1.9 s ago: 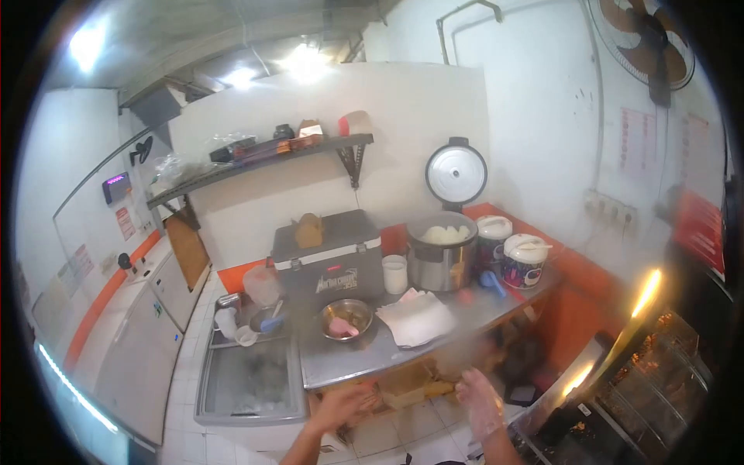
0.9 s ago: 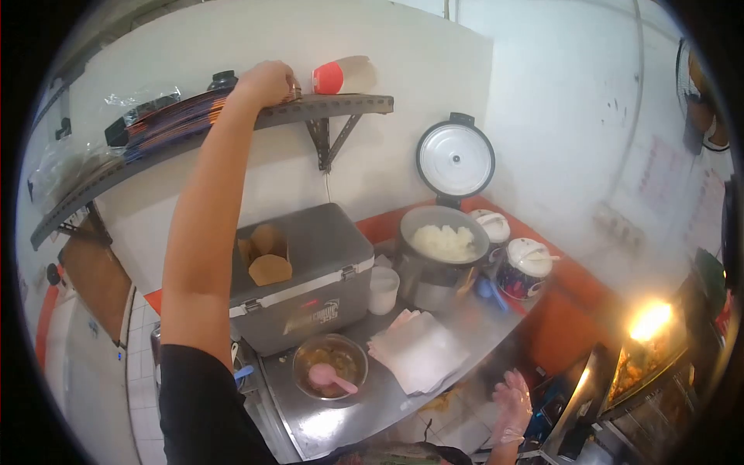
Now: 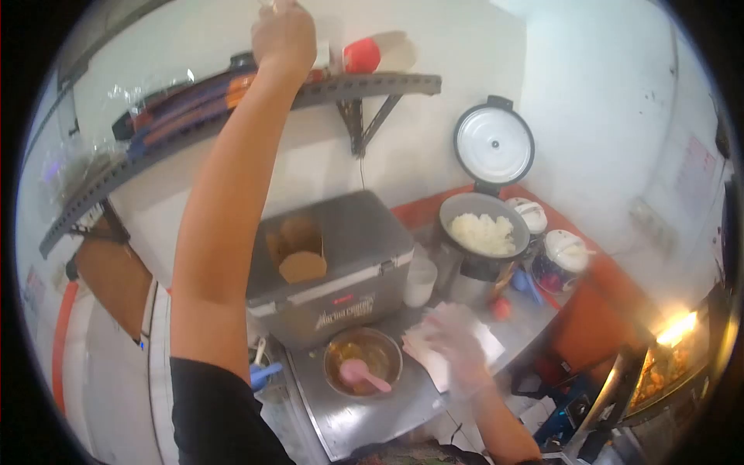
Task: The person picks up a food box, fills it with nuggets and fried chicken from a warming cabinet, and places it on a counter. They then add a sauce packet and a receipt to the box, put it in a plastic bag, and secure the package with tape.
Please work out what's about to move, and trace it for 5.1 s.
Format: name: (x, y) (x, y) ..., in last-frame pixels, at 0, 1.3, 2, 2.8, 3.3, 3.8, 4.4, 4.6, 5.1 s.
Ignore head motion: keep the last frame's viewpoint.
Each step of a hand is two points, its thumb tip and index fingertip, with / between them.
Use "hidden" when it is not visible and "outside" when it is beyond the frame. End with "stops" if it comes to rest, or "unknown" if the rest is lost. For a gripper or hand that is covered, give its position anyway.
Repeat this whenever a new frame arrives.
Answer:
white food box with orange and green flaps: (277, 7) (263, 318) outside hidden hidden hidden hidden hidden hidden
open brown cardboard box: (298, 249) (361, 42) hidden hidden hidden hidden hidden hidden hidden
left hand: (293, 23)/(288, 12) (274, 383)/(256, 371) (553, 464)/(567, 446) unknown
right hand: (438, 343)/(434, 319) (380, 87)/(376, 63) outside/(581, 461) unknown

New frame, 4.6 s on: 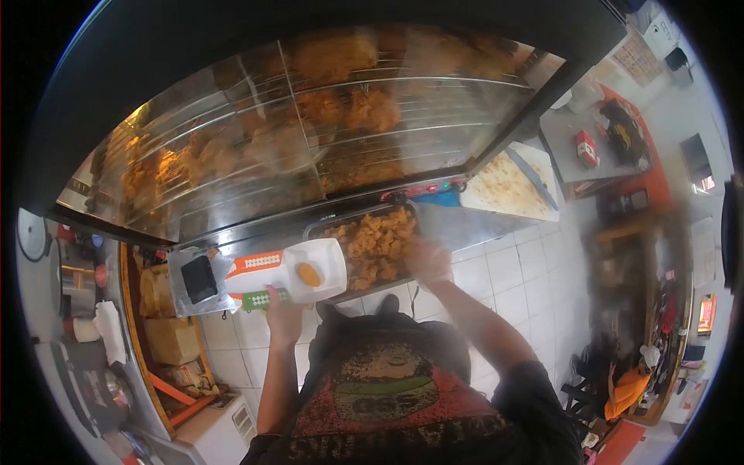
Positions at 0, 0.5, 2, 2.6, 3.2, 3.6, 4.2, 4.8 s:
white food box with orange and green flaps: (288, 274) (294, 271) (250, 277) (268, 274) (304, 274) (274, 280) (230, 303) (197, 365)
oval golden nugget: (308, 274) (313, 275) (265, 275) (282, 274) (324, 276) (289, 283) (241, 301) (196, 359)
oval golden nugget: hidden (309, 258) (259, 255) (280, 253) (325, 256) (288, 261) (232, 283) (180, 350)
oval golden nugget: hidden hidden (391, 270) (372, 266) (346, 261) (312, 269) (256, 283) (195, 342)
left hand: (268, 287)/(283, 270) (277, 281)/(291, 265) (232, 294)/(242, 274) (247, 288)/(260, 271) (291, 287)/(296, 274) (251, 294)/(265, 278) (211, 322)/(220, 301) (186, 388)/(188, 370)
right hand: (414, 253)/(414, 247) (399, 243)/(400, 233) (419, 254)/(423, 257) (393, 269)/(402, 265) (348, 269)/(353, 249) (402, 254)/(404, 236) (417, 243)/(414, 226) (225, 295)/(222, 287)

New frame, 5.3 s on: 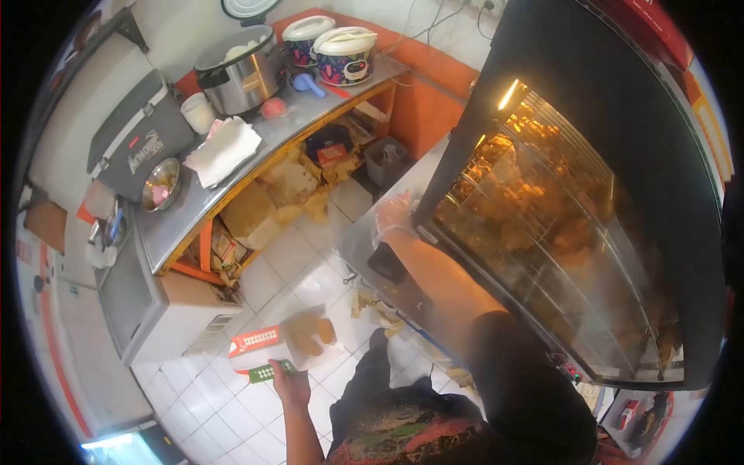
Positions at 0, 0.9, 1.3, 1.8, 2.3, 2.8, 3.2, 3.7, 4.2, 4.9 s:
white food box with orange and green flaps: (282, 344) (437, 309) (442, 309) (436, 303) stops
metal tray of fried chicken: (521, 374) (509, 374) (508, 369) (502, 386) (509, 385) (507, 399) (509, 385) (545, 277) (590, 201) (593, 172)
oval golden nugget: (308, 345) (457, 330) (466, 329) (466, 331) (466, 331) hidden hidden hidden hidden hidden
oval golden nugget: (302, 327) (469, 318) (477, 319) (477, 321) (477, 321) hidden hidden hidden hidden hidden
oval golden nugget: (327, 331) (474, 333) (475, 332) (476, 333) (476, 333) hidden hidden hidden hidden hidden
sliding glass cabinet door: (511, 192) (511, 192) (511, 192) (511, 192) (511, 192) (587, 268) (675, 345) stops
left hand: (269, 360)/(280, 343) (443, 330)/(436, 313) (448, 313)/(434, 307) (470, 376)/(471, 377) (484, 302)/(486, 299) (538, 270)/(529, 237) (504, 298)/(518, 274) (425, 293)/(440, 276) (380, 296)/(392, 277) (393, 306)/(408, 294)
right hand: (384, 212)/(389, 209) (531, 406)/(533, 407) (528, 399)/(528, 397) (505, 421)/(504, 420) (510, 428)/(515, 422) (489, 452)/(490, 452) (495, 463)/(505, 457) (527, 395)/(539, 385) (580, 234)/(576, 239) (556, 260)/(558, 248)

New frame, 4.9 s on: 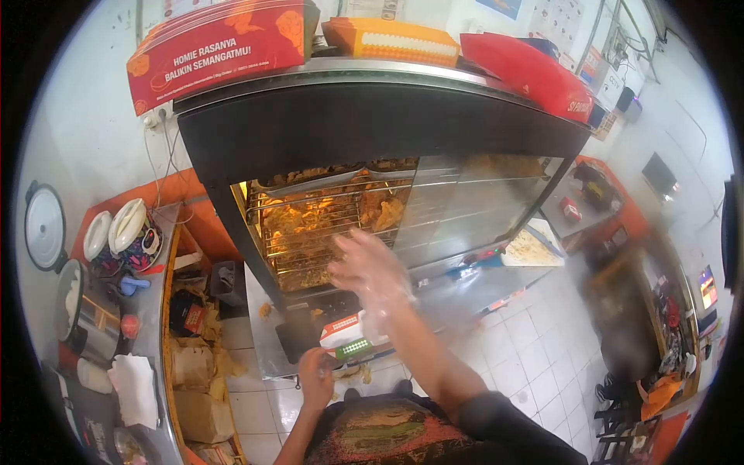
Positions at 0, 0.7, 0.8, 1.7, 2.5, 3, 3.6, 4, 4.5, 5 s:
white food box with orange and green flaps: (352, 337) (352, 337) (352, 337) (455, 329) (576, 270) (590, 231) (578, 218) (572, 219) (586, 209) (586, 209)
sliding glass cabinet door: (465, 207) (433, 212) (416, 215) (380, 212) hidden hidden hidden hidden hidden hidden
left hand: (327, 367)/(325, 351) (385, 254)/(415, 239) (373, 261)/(396, 242) (475, 355)/(473, 349) (588, 262)/(588, 264) (600, 227)/(599, 228) (590, 212)/(586, 216) (582, 217)/(578, 212) (600, 202)/(598, 196) (601, 207)/(599, 201)
right hand: (355, 249)/(356, 235) (429, 328)/(427, 324) (402, 336)/(404, 331) (498, 338)/(501, 336) (608, 294)/(604, 296) (627, 295)/(623, 301) (622, 231)/(619, 232) (621, 210)/(619, 211) (608, 175)/(607, 177) (604, 175)/(602, 176)

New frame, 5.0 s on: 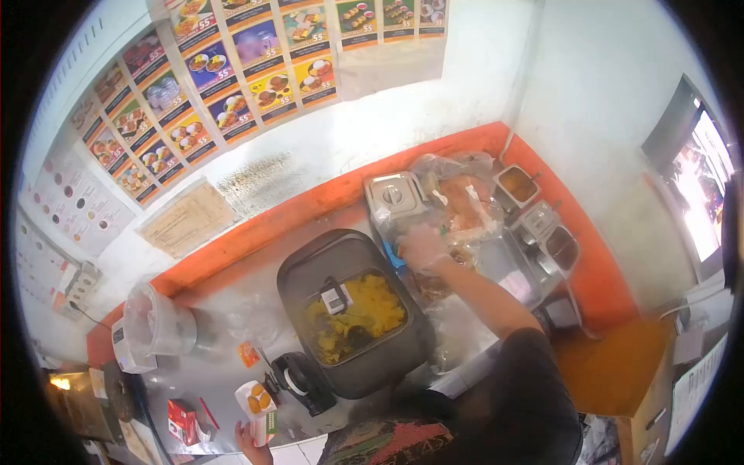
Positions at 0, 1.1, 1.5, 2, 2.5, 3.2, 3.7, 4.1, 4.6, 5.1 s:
white food box with orange and green flaps: (258, 410) (258, 410) (258, 410) (258, 410) (260, 408) (264, 417) (281, 414) (280, 405) (284, 419) (261, 426)
orange sauce packet: hidden hidden hidden hidden (400, 280) (234, 410) hidden hidden hidden hidden
left hand: (267, 436)/(248, 426) (261, 435)/(248, 423) (261, 438)/(248, 425) (263, 438)/(251, 426) (264, 439)/(264, 432) (242, 450)/(239, 442) (240, 422)/(238, 414) (241, 416)/(239, 405) (240, 414)/(245, 411) (221, 415)/(230, 413)
right hand: (410, 249)/(411, 247) (410, 250)/(417, 242) (414, 245)/(421, 233) (419, 241)/(425, 240) (416, 294)/(422, 294) (251, 444)/(238, 435) (270, 419)/(278, 410) (261, 413)/(261, 398) (248, 416)/(254, 413) (334, 406)/(341, 395)

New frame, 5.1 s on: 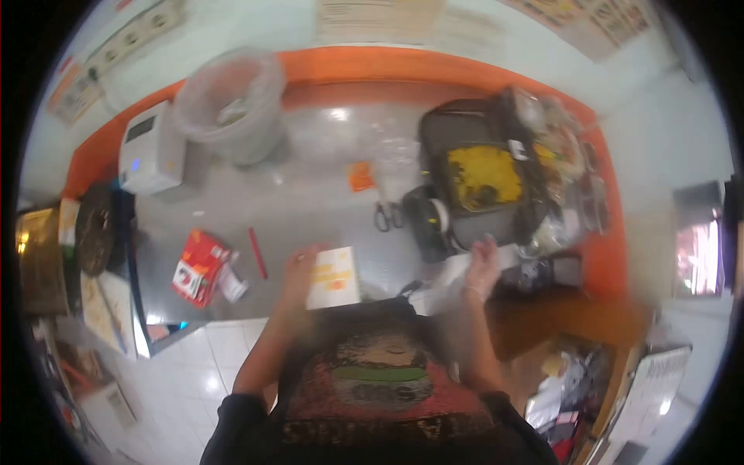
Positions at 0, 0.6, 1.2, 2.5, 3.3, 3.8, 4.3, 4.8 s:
white food box with orange and green flaps: (331, 278) (336, 287) (343, 295) (222, 308) (179, 264) (174, 263) (190, 268) (326, 347)
red printed food box: (201, 267) (201, 267) (201, 267) (201, 267) (204, 248) (211, 248) (204, 246) (338, 312)
white paper receipt: (231, 285) (231, 285) (231, 285) hidden (232, 269) hidden hidden hidden
left hand: (317, 248)/(328, 247) (319, 257)/(320, 269) (338, 256)/(347, 262) (202, 278)/(204, 266) (187, 286)/(154, 249) (181, 289)/(156, 250) (178, 274)/(187, 263) (305, 362)/(310, 331)
right hand: (476, 249)/(487, 238) (461, 243)/(469, 230) (448, 277)/(456, 262) (228, 303)/(233, 287) (236, 271)/(247, 264) (200, 279)/(210, 266) (185, 284)/(195, 265) (326, 392)/(376, 345)

